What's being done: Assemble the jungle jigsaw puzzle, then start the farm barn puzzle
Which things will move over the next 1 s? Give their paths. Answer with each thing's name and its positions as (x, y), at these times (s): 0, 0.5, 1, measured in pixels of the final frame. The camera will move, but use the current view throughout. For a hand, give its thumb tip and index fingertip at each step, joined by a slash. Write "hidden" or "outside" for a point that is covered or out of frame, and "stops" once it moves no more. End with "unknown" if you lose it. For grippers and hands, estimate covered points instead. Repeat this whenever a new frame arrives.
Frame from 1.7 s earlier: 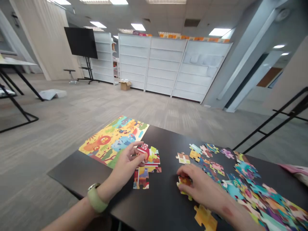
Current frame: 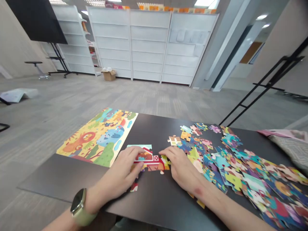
left hand: (141, 161)/(147, 155) (158, 170)/(161, 165) (151, 173)/(159, 162)
right hand: (173, 162)/(158, 156) (176, 161)/(167, 156) (211, 153)/(209, 149)

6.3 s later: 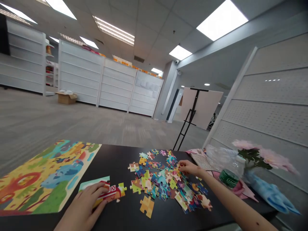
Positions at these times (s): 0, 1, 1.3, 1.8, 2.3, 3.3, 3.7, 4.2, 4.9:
red-brown barn wall puzzle piece: hidden hidden (177, 162) (169, 160) (100, 212) (101, 211) (105, 204) (109, 196) (109, 196)
yellow-green puzzle piece with white animal: (146, 184) (146, 184) (146, 184) (146, 184) (146, 184) (146, 184) (146, 184) (146, 184) (139, 181)
left hand: (106, 199)/(110, 191) (105, 200)/(109, 192) (106, 201)/(109, 191) (99, 191)/(105, 187) (86, 206)/(98, 196) (90, 221)/(96, 210) (94, 216)/(97, 199) (96, 208)/(101, 192) (80, 198)/(96, 189)
right hand: (177, 169)/(177, 169) (181, 160)/(181, 159) (179, 161)/(180, 159) (170, 162)/(168, 156) (106, 202)/(100, 207) (101, 223)/(95, 210) outside/(97, 215) (124, 205)/(118, 194) (138, 186)/(140, 178)

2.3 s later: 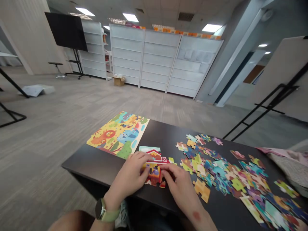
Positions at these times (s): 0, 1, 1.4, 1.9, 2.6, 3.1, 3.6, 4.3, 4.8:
red-brown barn wall puzzle piece: (157, 176) (158, 174) (161, 171) (163, 164) stops
yellow-green puzzle piece with white animal: (198, 167) (198, 167) (198, 167) (198, 167) (192, 164) (150, 191) (156, 185) (157, 181) (157, 181)
green and brown puzzle piece: (186, 166) (186, 166) (186, 166) (186, 166) (186, 166) (186, 166) (186, 166) (171, 173) (167, 179)
left hand: (148, 167)/(155, 164) (149, 178)/(152, 172) (152, 176)/(153, 165) (153, 171)/(156, 160) (143, 160)/(153, 157) (146, 173)/(152, 178) (150, 179)/(153, 179) (152, 184)/(152, 178) (152, 182)/(155, 176)
right hand: (163, 171)/(158, 173) (160, 185)/(154, 173) (162, 195)/(156, 178) (180, 182)/(173, 169) (193, 169)/(193, 162) (159, 186)/(148, 194) (191, 169)/(188, 161) (178, 181)/(170, 174) (173, 188)/(165, 186)

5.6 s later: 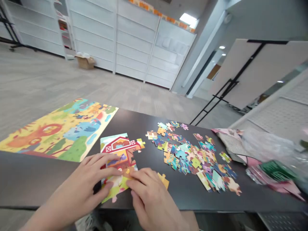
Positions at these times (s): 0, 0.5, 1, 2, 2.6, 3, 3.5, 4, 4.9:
green and brown puzzle piece: (129, 176) (132, 166) stops
pink pig puzzle piece: hidden hidden hidden (184, 130) (138, 170) (155, 169) (145, 179) (145, 177) (143, 180)
left hand: (113, 181)/(124, 174) (119, 181)/(118, 174) (118, 173)/(120, 165) (117, 171)/(126, 164) (106, 176)/(123, 165) (108, 174)/(125, 165) (106, 174)/(123, 165) (107, 175)/(124, 166) (107, 183)/(133, 178)
right hand: (135, 191)/(123, 189) (154, 181)/(145, 178) (189, 167)/(187, 155) (180, 132)/(181, 132) (134, 174)/(143, 172) (151, 166)/(150, 163) (153, 176)/(143, 175) (138, 188)/(138, 174) (139, 190)/(137, 177)

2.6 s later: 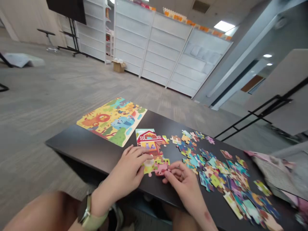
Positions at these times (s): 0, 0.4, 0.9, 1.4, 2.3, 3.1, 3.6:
pink pig puzzle piece: (161, 169) (177, 172) (167, 179) (166, 178) (164, 180) (163, 179) (164, 176)
left hand: (140, 165)/(154, 160) (142, 164)/(155, 160) (140, 164)/(153, 160) (141, 164)/(154, 161) (139, 171)/(160, 173) (140, 168)/(155, 167) (144, 167)/(155, 169)
right hand: (167, 169)/(171, 171) (179, 167)/(176, 165) (180, 178)/(171, 173) (164, 184)/(165, 172) (165, 185)/(164, 174) (169, 182)/(163, 176) (169, 181)/(162, 177)

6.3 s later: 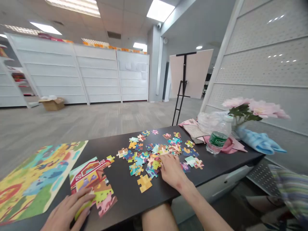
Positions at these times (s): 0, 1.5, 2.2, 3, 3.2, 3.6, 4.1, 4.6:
dark blue puzzle piece with red figure: hidden hidden hidden (133, 183) (132, 178) (137, 178) stops
left hand: (87, 211)/(95, 197) (135, 184)/(136, 161) (134, 168)/(139, 161) (127, 181)/(132, 175) (128, 176)/(131, 172) (131, 187)/(136, 173) (121, 166)/(126, 155) (122, 153)/(125, 145)
right hand: (163, 166)/(156, 158) (169, 154)/(166, 154) (169, 154)/(166, 155) (167, 155)/(166, 159) (168, 155)/(166, 159) (153, 167)/(155, 153) (146, 173)/(143, 164) (149, 172)/(144, 166)

